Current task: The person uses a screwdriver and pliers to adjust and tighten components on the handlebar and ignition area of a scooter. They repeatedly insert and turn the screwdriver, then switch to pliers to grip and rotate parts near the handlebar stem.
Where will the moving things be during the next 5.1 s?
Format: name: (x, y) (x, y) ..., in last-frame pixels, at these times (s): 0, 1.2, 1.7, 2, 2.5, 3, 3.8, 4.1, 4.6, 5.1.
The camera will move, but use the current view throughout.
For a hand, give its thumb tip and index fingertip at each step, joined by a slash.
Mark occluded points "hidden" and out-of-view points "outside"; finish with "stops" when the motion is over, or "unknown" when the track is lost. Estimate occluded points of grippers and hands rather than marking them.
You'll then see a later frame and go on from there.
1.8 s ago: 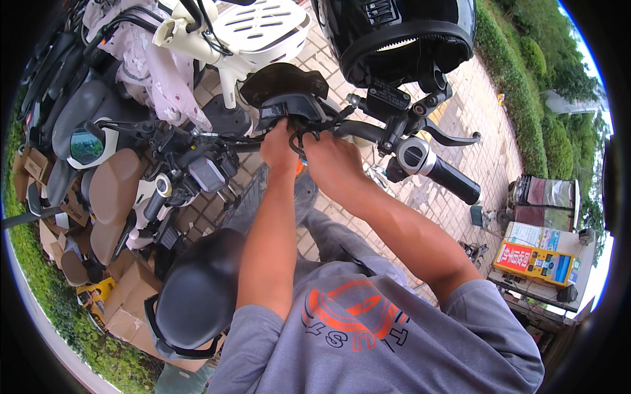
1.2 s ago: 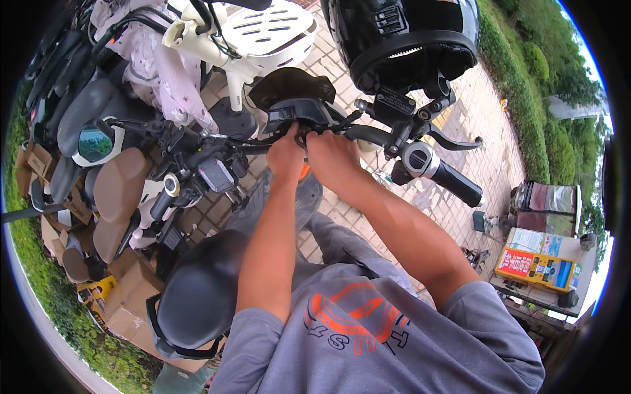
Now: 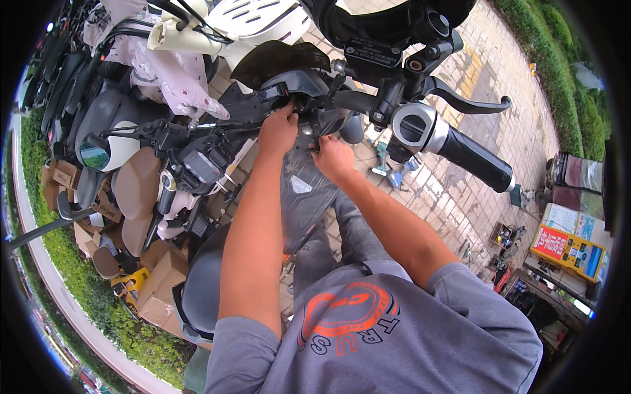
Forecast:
black-handled scissors: (314, 144) (357, 175) (357, 161) (345, 152) (328, 155) (317, 153) (315, 132) (314, 141) (334, 136) (324, 130)
left hand: (293, 114)/(293, 97) (306, 109)/(299, 100) (322, 126)/(319, 118) (326, 120)/(324, 114) (319, 122)/(317, 114) (317, 123)/(319, 121) (317, 112)/(320, 121) (313, 112)/(319, 119) (303, 105)/(299, 96) (308, 104)/(301, 93)
right hand: (313, 151)/(323, 147) (370, 179)/(363, 179) (366, 177)/(357, 150) (348, 167)/(343, 136) (330, 169)/(330, 133) (308, 169)/(324, 135) (311, 148)/(310, 129) (315, 165)/(324, 134) (347, 150)/(339, 131) (336, 148)/(338, 138)

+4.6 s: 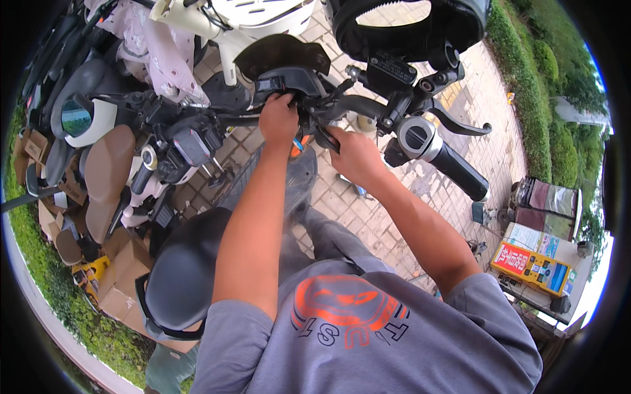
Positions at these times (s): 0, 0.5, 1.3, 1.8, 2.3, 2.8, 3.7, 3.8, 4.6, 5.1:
black-handled scissors: (323, 135) (314, 128) (309, 130) (308, 123) hidden hidden hidden hidden hidden hidden
left hand: (293, 101)/(291, 92) (299, 101)/(294, 89) (298, 100)/(299, 91) (291, 102)/(288, 94) (290, 93)/(269, 58) (283, 90)/(261, 60) (267, 87)/(278, 72) (281, 88)/(281, 71) (289, 92)/(288, 69) (306, 94)/(305, 65)
right hand: (334, 150)/(328, 130) (324, 146)/(327, 137) (313, 149)/(318, 140) (315, 146)/(318, 137) (318, 152)/(321, 143) (316, 143)/(313, 134) (315, 143)/(311, 143) (312, 141)/(310, 140) (315, 151)/(313, 144) (318, 151)/(316, 144)

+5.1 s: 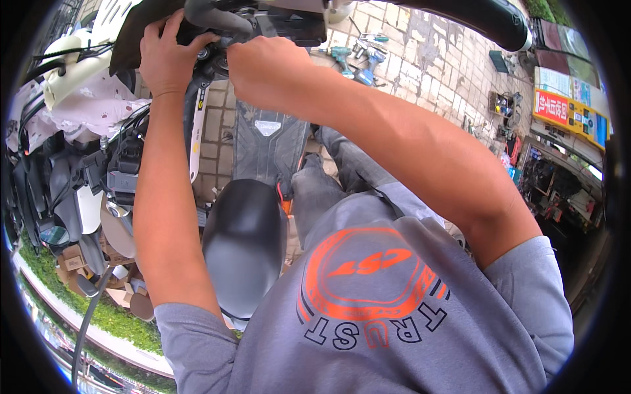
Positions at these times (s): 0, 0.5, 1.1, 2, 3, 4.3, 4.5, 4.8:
left hand: (210, 33)/(184, 11) (218, 31)/(175, 13) (219, 31)/(189, 7) (218, 28)/(183, 5) (215, 30)/(181, 10) (240, 63)/(245, 66) (248, 60)/(261, 68) (254, 63)/(268, 68)
right hand: (250, 81)/(247, 74) (252, 78)/(252, 76) (251, 85)/(251, 87) (227, 88)/(228, 84) (228, 87)/(230, 82) (251, 68)/(242, 51) (257, 57)/(249, 41) (246, 57)/(237, 40)

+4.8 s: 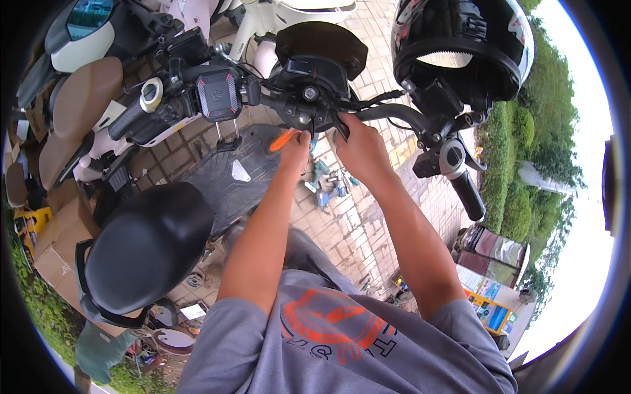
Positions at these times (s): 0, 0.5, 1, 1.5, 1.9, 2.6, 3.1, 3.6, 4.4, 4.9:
black-handled scissors: (338, 124) (324, 116) (322, 119) (312, 121) (329, 112) hidden hidden hidden (315, 66) (314, 64)
left hand: (306, 131)/(307, 142) (307, 131)/(310, 137) (300, 85)/(273, 88) (291, 91)/(276, 97) (289, 88)/(274, 91) (290, 83)/(268, 85) (289, 82)/(274, 82) (294, 81)/(271, 80) (297, 86)/(274, 85) (316, 128)/(307, 131)
right hand: (340, 135)/(341, 119) (326, 127)/(329, 111) (323, 130)/(325, 109) (316, 134)/(317, 115) (332, 120)/(331, 107) (330, 83)/(335, 81) (328, 80)/(334, 77) (325, 78)/(327, 77) (327, 73)/(335, 72) (326, 72)/(332, 75)

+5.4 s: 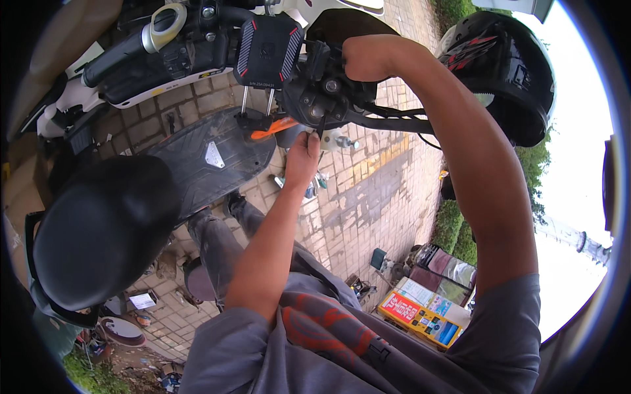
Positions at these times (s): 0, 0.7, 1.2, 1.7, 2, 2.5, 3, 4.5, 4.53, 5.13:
black-handled scissors: (345, 52) (344, 50) (378, 77) (376, 206) (363, 209) (350, 204) (323, 222) (315, 253) (315, 254) (302, 220)
left hand: (314, 135)/(314, 140) (311, 133)/(310, 135) (320, 132)/(306, 126) (323, 139)/(312, 138) (299, 137)/(287, 136) (293, 143)/(284, 136) (246, 146)/(239, 141) (130, 212)/(131, 208) (129, 209)/(130, 205) (101, 16)/(98, 17)
right hand: (355, 67)/(357, 71) (365, 80)/(363, 79) (378, 90)/(371, 85) (361, 218)/(362, 194) (355, 223)/(356, 201) (346, 214)/(344, 197) (322, 230)/(319, 217) (317, 252)/(316, 254) (317, 253)/(315, 255) (305, 224)/(305, 226)

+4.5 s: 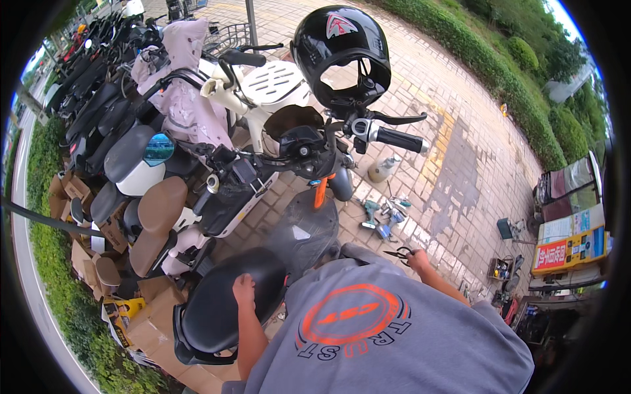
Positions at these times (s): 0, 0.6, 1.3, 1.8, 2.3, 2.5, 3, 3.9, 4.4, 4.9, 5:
black-handled scissors: (400, 255) (370, 235) (327, 244) (318, 227) (291, 225) (291, 225) (291, 225) (291, 225) (291, 225) hidden hidden
left hand: (249, 277)/(250, 277) (184, 192)/(181, 193) (191, 176)/(192, 180) (191, 176)/(192, 182) (197, 173)/(199, 182) (198, 172)/(200, 181) (200, 174)/(202, 180) (198, 175)/(201, 182) (195, 175)/(193, 178) (267, 194)/(260, 199) (284, 198)/(279, 201)
right hand: (407, 255)/(408, 258) (379, 237)/(382, 240) (333, 242)/(332, 244) (326, 222)/(331, 218) (317, 177)/(323, 179) (319, 174)/(324, 178) (318, 172)/(323, 176) (323, 173)/(321, 175) (325, 170)/(323, 173) (317, 172)/(316, 175) (317, 173)/(316, 175)

